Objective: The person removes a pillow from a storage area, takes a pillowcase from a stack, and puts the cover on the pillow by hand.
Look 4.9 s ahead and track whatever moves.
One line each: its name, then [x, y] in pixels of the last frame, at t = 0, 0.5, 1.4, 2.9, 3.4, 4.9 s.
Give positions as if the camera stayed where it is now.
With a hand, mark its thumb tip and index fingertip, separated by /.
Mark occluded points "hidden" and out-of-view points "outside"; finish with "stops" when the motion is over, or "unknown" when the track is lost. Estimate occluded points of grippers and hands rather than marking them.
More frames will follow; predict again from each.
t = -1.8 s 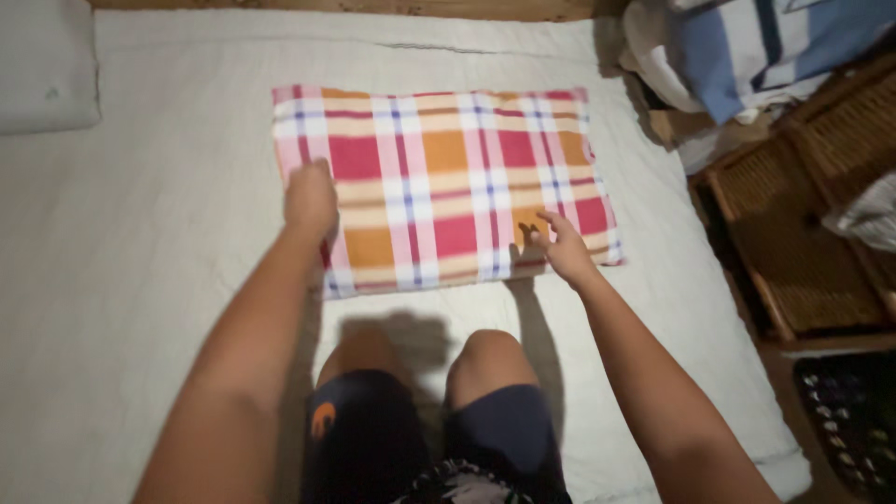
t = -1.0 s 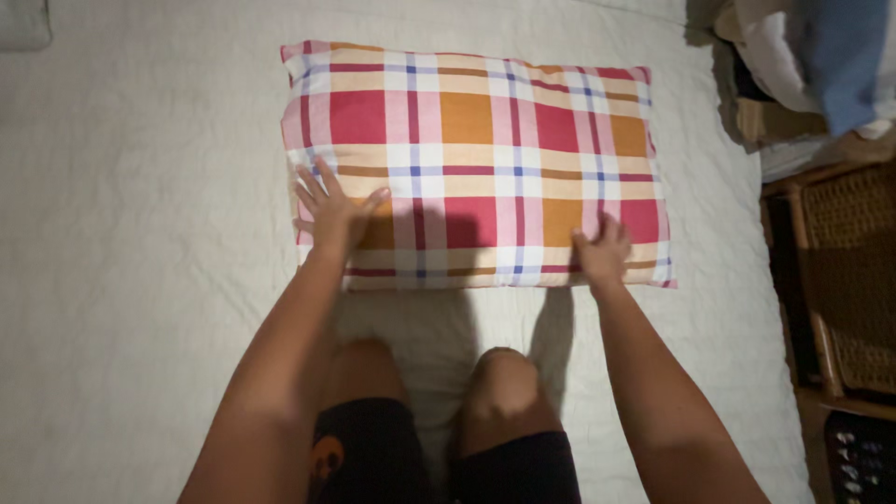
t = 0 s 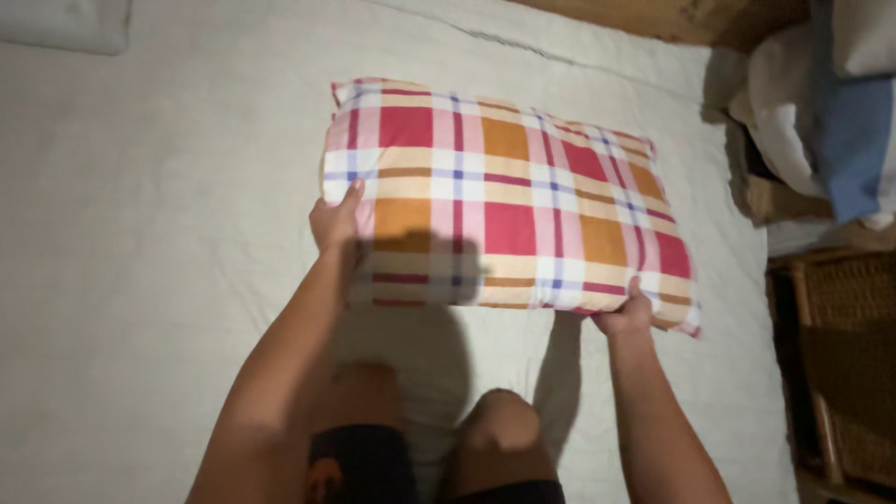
red and orange plaid pillow: [504, 203] [470, 185] [357, 103] [373, 104] [390, 15] [390, 15]
left hand: [359, 181]/[348, 193] [286, 146]/[277, 147] [99, 32]/[75, 36] outside outside [282, 79]/[229, 47]
right hand: [636, 276]/[610, 261] [617, 244]/[591, 235] [470, 207]/[446, 197] [439, 120]/[486, 103] [323, 54]/[338, 5] [444, 168]/[476, 141]

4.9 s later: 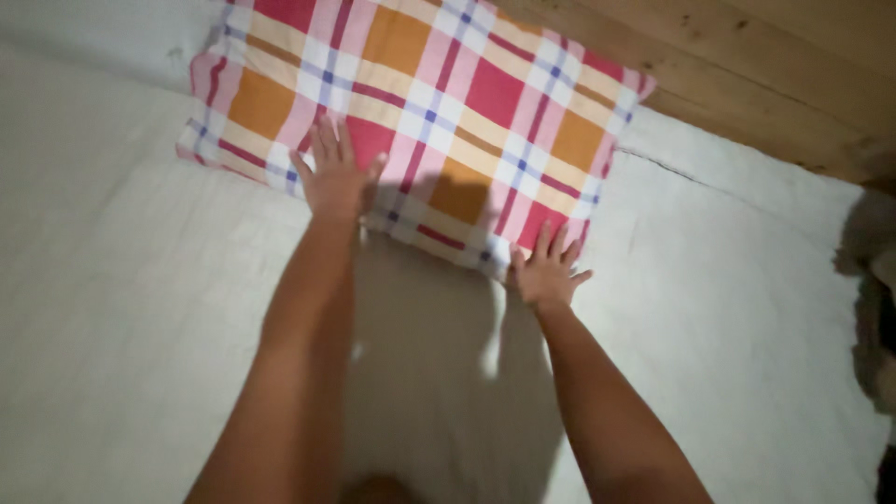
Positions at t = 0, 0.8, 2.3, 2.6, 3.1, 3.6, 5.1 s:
left hand: [382, 152]/[340, 116] [503, 269]/[467, 202] outside outside outside outside outside
right hand: [514, 245]/[546, 221] [606, 348]/[662, 309] outside outside outside outside outside

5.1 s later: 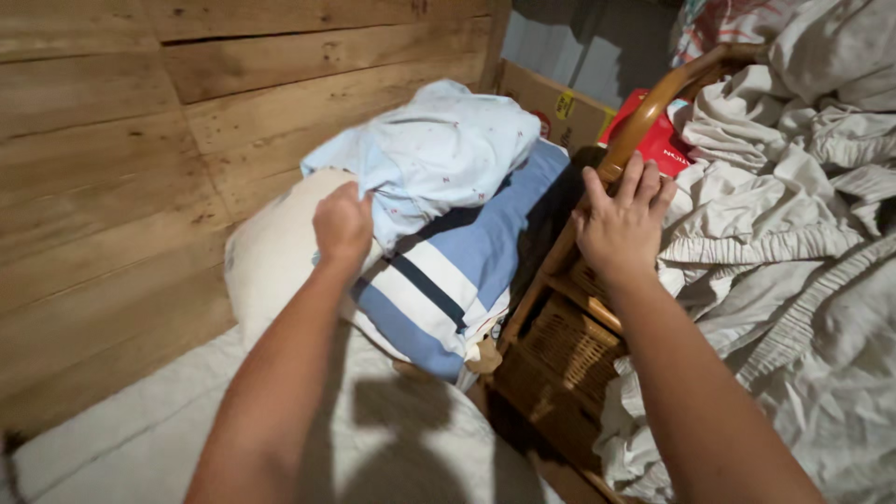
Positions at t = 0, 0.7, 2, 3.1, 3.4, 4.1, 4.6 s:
white pillow with leaf print: [311, 238] [363, 419] outside outside outside outside outside
light blue patterned pillowcase: [441, 151] [328, 242] outside outside outside outside outside
left hand: [372, 192]/[360, 193] [305, 315]/[292, 333] outside outside outside outside outside
right hand: [575, 215]/[590, 169] [493, 339]/[505, 274] outside outside outside outside outside

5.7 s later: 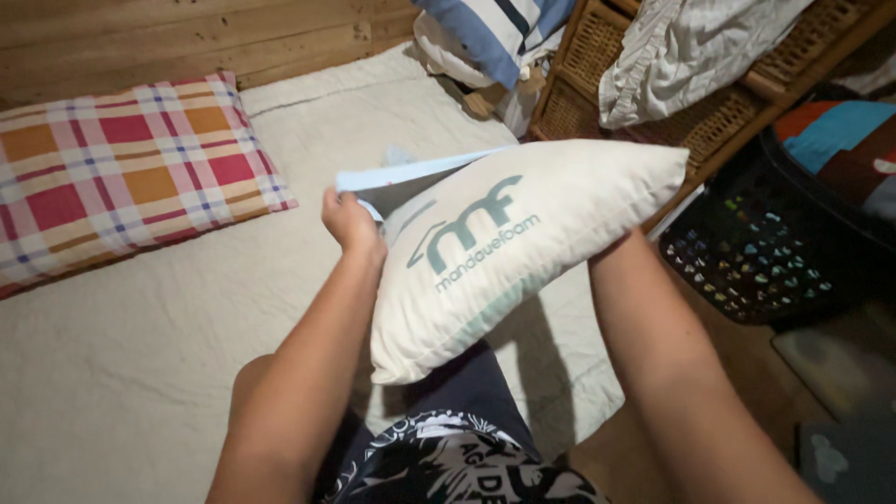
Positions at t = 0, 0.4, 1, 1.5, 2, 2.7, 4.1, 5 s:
white pillow with leaf print: [504, 238] [475, 288] [484, 290] [487, 236] [406, 140] [381, 109] [388, 137] [372, 115]
light blue patterned pillowcase: [406, 175] [412, 215] [409, 229] [385, 214] [414, 277] [383, 234] [402, 243] [391, 231]
left hand: [347, 188]/[355, 185] [360, 258]/[365, 252] [398, 311]/[403, 308] [392, 285]/[402, 274] [245, 151]/[256, 158] [156, 27]/[165, 34] [241, 107]/[253, 106] [140, 6]/[160, 16]
right hand: [575, 131]/[551, 144] [564, 178]/[540, 178] [576, 188]/[549, 181] [554, 139]/[526, 130] [544, 102]/[521, 93] [552, 44]/[538, 36] [550, 56]/[538, 49] outside

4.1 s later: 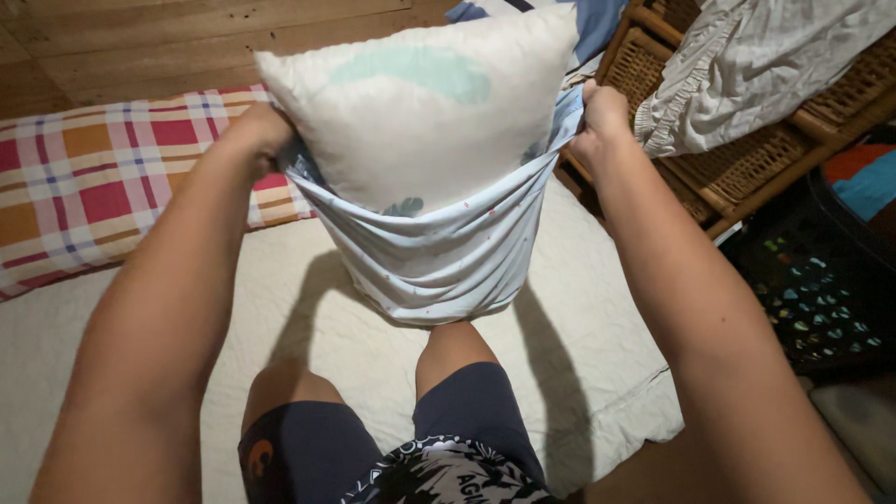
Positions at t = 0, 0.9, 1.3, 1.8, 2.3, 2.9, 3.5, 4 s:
white pillow with leaf print: [427, 154] [415, 133] [411, 117] [399, 111] [453, 58] [479, 69] [459, 53] hidden
light blue patterned pillowcase: [434, 252] [425, 238] [436, 230] [420, 212] [413, 174] [428, 176] [404, 172] [396, 181]
left hand: [302, 123]/[311, 123] [231, 38]/[245, 46] [228, 45]/[239, 47] outside/[203, 10] outside outside outside [155, 0]/[169, 5]
right hand: [582, 84]/[571, 77] [604, 15]/[591, 12] outside [617, 3]/outside outside outside outside [607, 54]/[594, 56]

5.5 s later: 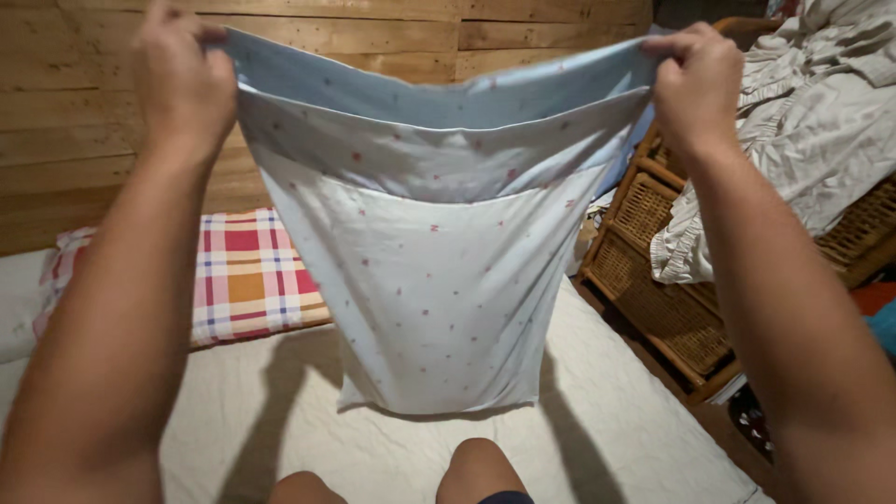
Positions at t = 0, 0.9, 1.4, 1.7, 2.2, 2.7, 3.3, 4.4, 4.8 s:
light blue patterned pillowcase: [441, 245] [434, 258] [443, 269] [447, 279] [454, 304] [455, 272] [450, 279] [437, 281] [438, 301]
left hand: [197, 63]/[218, 46] [230, 92]/[225, 94] [242, 110]/[240, 120] [271, 132]/[269, 131] [299, 186]/[301, 179] [316, 179]/[308, 137] [302, 172]/[295, 165] [261, 150]/[271, 146] [268, 192]/[274, 184]
right hand: [672, 70]/[643, 48] [642, 128]/[644, 140] [654, 127]/[653, 138] [632, 155]/[628, 161] [613, 262]/[599, 250] [619, 202]/[621, 190] [639, 176]/[650, 155] [633, 197]/[637, 191] [642, 199]/[628, 199]

